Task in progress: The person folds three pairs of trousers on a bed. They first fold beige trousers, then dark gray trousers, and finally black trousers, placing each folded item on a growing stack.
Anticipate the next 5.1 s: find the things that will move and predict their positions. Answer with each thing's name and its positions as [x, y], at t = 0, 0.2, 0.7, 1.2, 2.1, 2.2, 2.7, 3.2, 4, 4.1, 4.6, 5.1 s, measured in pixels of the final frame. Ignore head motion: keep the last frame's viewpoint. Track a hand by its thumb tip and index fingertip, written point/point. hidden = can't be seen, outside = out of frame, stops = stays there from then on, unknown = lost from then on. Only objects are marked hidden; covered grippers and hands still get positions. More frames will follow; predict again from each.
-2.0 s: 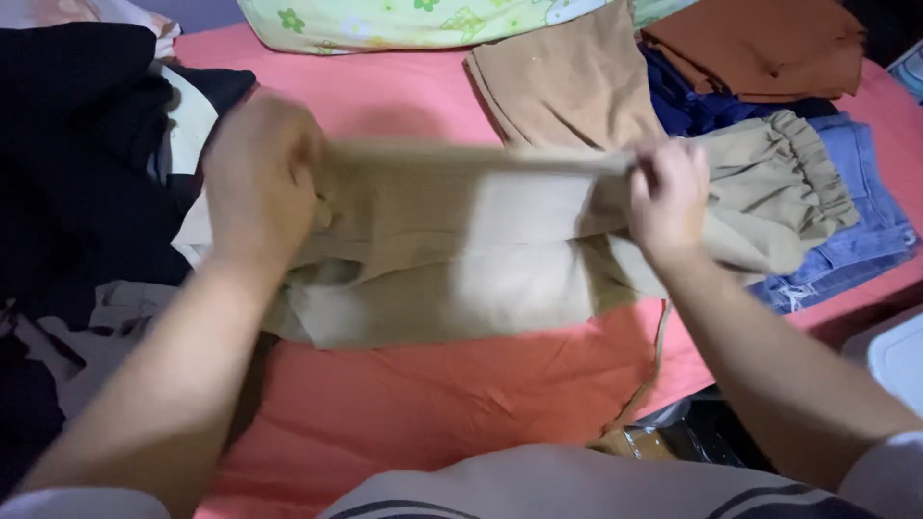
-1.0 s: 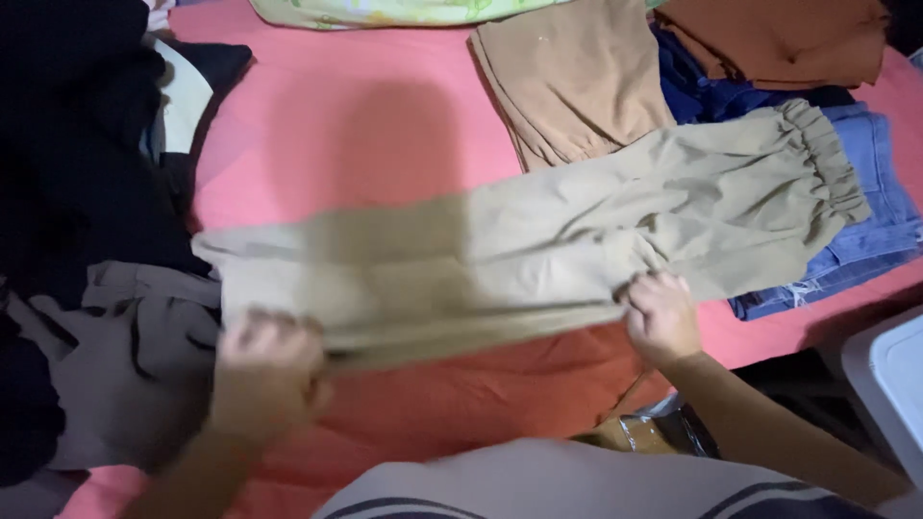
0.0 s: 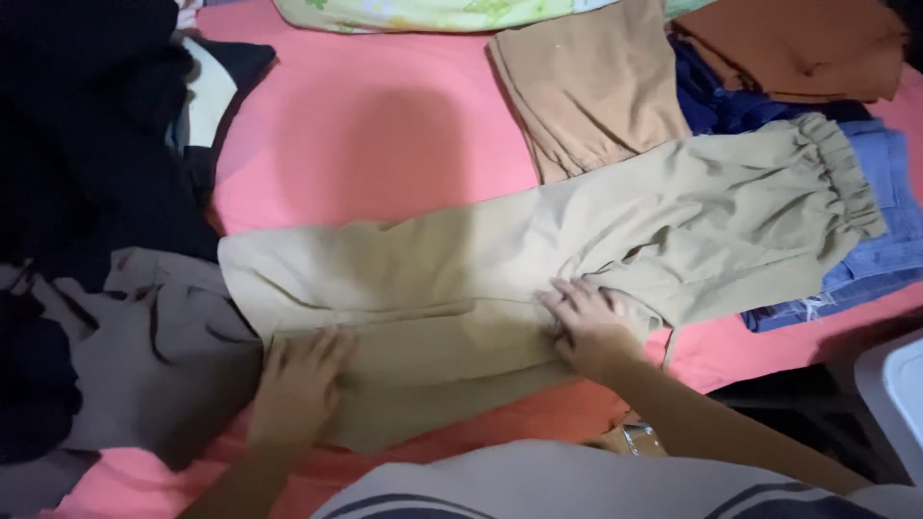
beige trousers: [555, 267] [547, 270] [537, 256] [508, 229] [472, 200] [472, 204] [501, 263] [505, 258] [541, 268] stops
left hand: [345, 389]/[354, 330] [301, 342]/[263, 308] [280, 318]/[272, 323] [317, 336]/[305, 339] [287, 246]/[263, 232] [291, 270]/[266, 252] [310, 350]/[291, 345] [296, 382]/[271, 367] [305, 341]/[268, 346] [313, 343]/[276, 346] [313, 343]/[278, 347] [314, 335]/[302, 325]
right hand: [564, 341]/[543, 294] [578, 313]/[571, 292] [519, 311]/[499, 293] [415, 311]/[400, 280] [384, 249]/[368, 213] [390, 268]/[374, 232] [399, 341]/[384, 301] [392, 361]/[378, 315] [614, 334]/[629, 298] [651, 332]/[697, 320] [552, 347]/[537, 363] [497, 283]/[487, 308]

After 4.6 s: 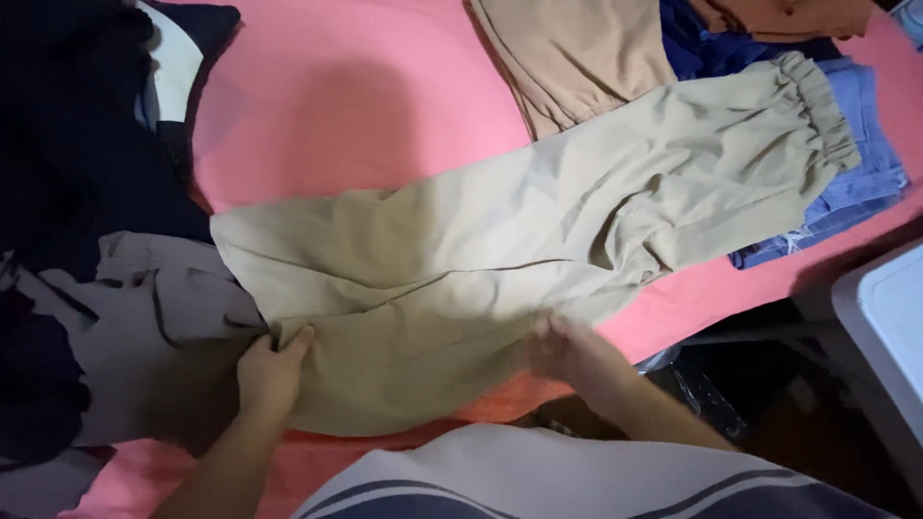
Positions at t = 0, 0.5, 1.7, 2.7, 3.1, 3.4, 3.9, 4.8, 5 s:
beige trousers: [548, 238] [545, 236] [603, 239] [615, 202] [607, 204] [602, 207] [601, 208] [623, 262] [653, 261]
left hand: [311, 330]/[273, 336] [313, 322]/[298, 311] [345, 206]/[332, 209] [455, 225]/[432, 234] [449, 196]/[431, 206] [441, 198]/[430, 204] [425, 197]/[417, 195] [585, 94]/[581, 109] [686, 104]/[680, 123]
right hand: [558, 320]/[544, 337] [499, 258]/[489, 284] [502, 324]/[489, 290] [542, 267]/[539, 220] [506, 354]/[506, 279] [509, 354]/[490, 302] [515, 356]/[488, 310] [648, 326]/[629, 294] [718, 322]/[716, 321]

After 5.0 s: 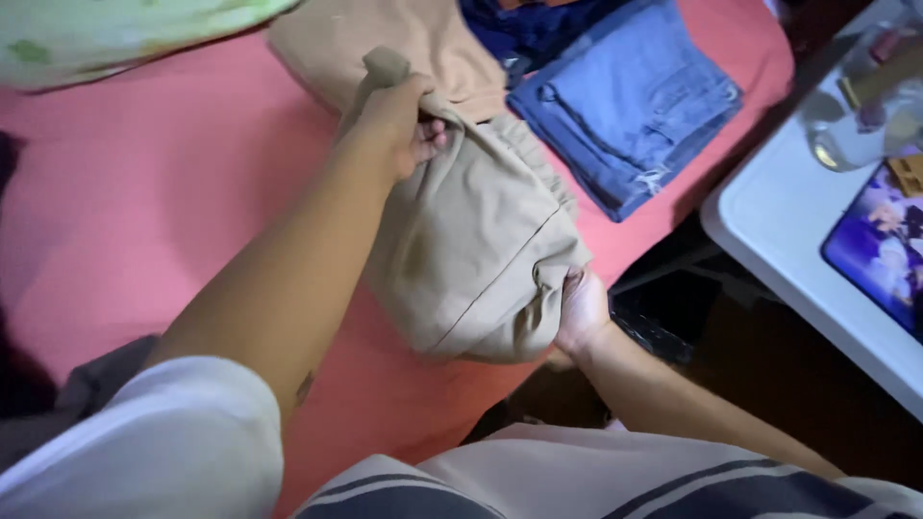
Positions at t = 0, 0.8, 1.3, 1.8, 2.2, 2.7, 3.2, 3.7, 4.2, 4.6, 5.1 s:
beige trousers: [469, 238] [480, 213] [468, 204] [454, 142] [358, 5] [330, 37] [328, 55] [328, 53] [372, 29] stops
dark gray trousers: [79, 389] [79, 389] [79, 389] [79, 389] [79, 389] [79, 389] [79, 389] [79, 389] [79, 389] [79, 389] outside
left hand: [431, 81]/[435, 100] [499, 133]/[496, 91] [392, 205]/[350, 209] [345, 160]/[351, 152] outside [368, 21]/outside [370, 63]/[336, 19] [357, 85]/[323, 44] [211, 248]/[137, 209] outside outside
right hand: [550, 270]/[545, 271] [513, 152]/[505, 108] [532, 157]/[523, 155] [523, 75]/[506, 76] outside outside [337, 13]/outside outside [220, 108]/[176, 62] [32, 326]/outside outside

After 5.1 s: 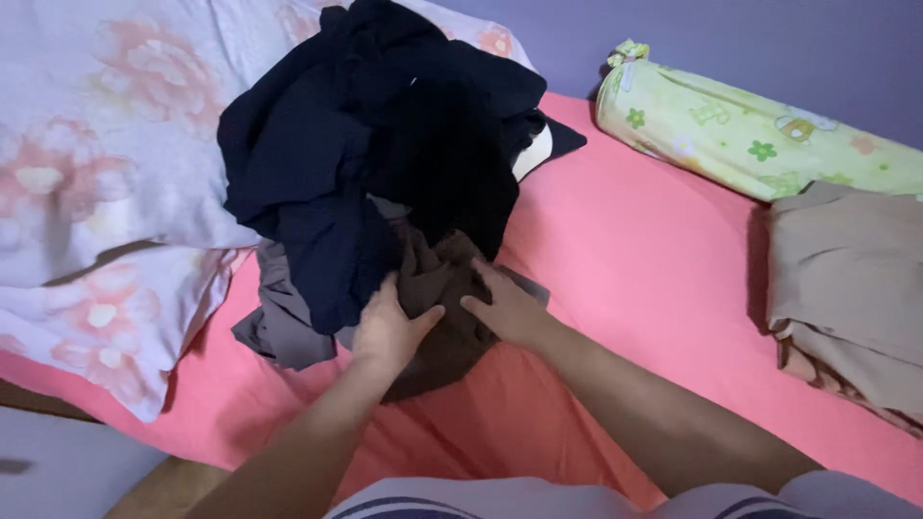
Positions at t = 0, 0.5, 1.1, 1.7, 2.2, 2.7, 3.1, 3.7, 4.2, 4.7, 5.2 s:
dark gray trousers: [440, 310] [428, 306] [528, 360] outside [673, 477] [639, 447] [646, 402] [551, 327] [546, 339] [568, 369] [577, 402]
pile of black clothes: [375, 144] [375, 144] [364, 156] [411, 160] [406, 158] [406, 124] [403, 116] [394, 118] [421, 116] [542, 142] [542, 142]
left hand: [440, 313]/[389, 269] [465, 348]/[465, 334] [458, 313]/[459, 258] [478, 376]/[529, 300] [455, 318]/[484, 306] [427, 205]/[440, 205] [432, 183]/[445, 182] [448, 169]/[453, 168] [496, 220]/[498, 193] [586, 313]/[641, 259] [640, 393]/[680, 390]
right hand: [464, 301]/[477, 256] [472, 341]/[454, 310] [709, 365]/[688, 353] outside [719, 480]/[718, 453] [650, 419]/[649, 390] [595, 319]/[597, 298] [551, 207]/[554, 184] [589, 256]/[585, 257] [694, 353]/[677, 324] [801, 454]/[795, 435]

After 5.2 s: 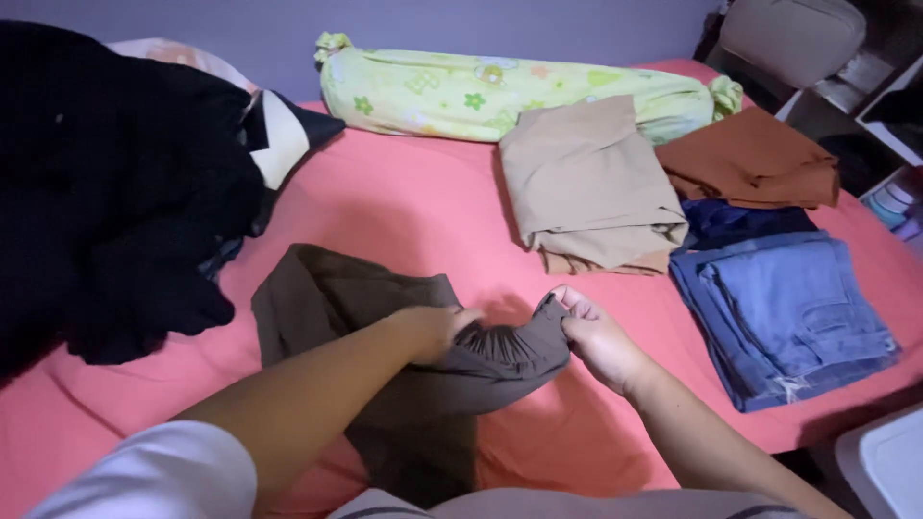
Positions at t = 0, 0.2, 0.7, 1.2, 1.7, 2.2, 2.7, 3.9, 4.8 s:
dark gray trousers: [425, 375] [441, 370] [436, 356] [400, 359] [414, 351] [486, 327] [388, 110] [433, 311] [424, 349]
left hand: [446, 349]/[475, 326] [439, 328]/[459, 323] [369, 324]/[371, 282] [394, 265]/[393, 229] [395, 340]/[386, 277] [350, 374]/[344, 345] unknown
right hand: [557, 331]/[547, 320] [574, 321]/[559, 308] [561, 312]/[561, 304] [456, 287]/[463, 226] [455, 242]/[446, 206] [621, 203]/[625, 168] [574, 178]/[567, 149] [589, 314]/[613, 303] [628, 348]/[636, 353]

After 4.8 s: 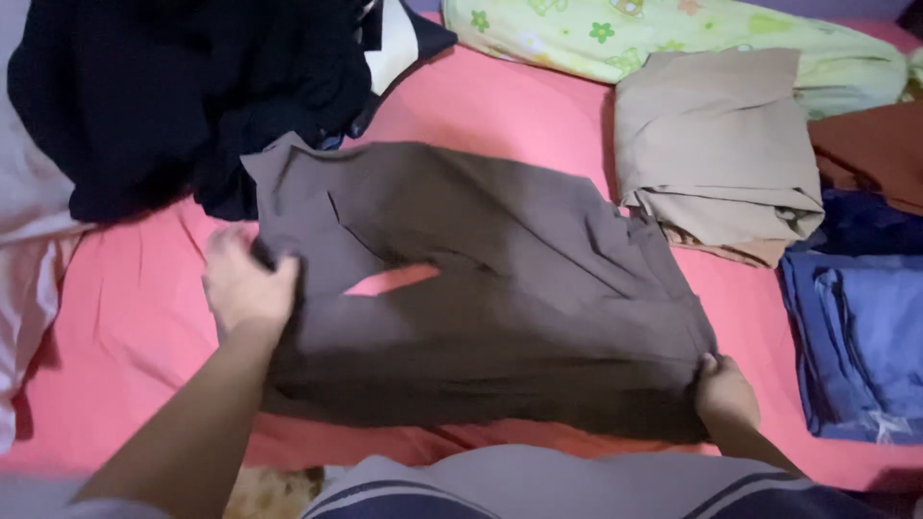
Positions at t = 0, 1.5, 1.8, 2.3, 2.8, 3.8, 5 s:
dark gray trousers: [483, 288] [499, 274] [486, 275] [464, 261] [421, 251] [247, 310] [369, 268]
left hand: [282, 254]/[233, 230] [335, 256]/[298, 217] [205, 208]/[198, 196] [31, 290]/[28, 309] [130, 321]/[120, 352] outside outside
right hand: [708, 353]/[716, 362] [595, 291]/[610, 255] [498, 296]/[493, 257] [336, 289]/[317, 264] [230, 324]/[211, 291] [29, 271]/[49, 260] [304, 240]/[288, 230]

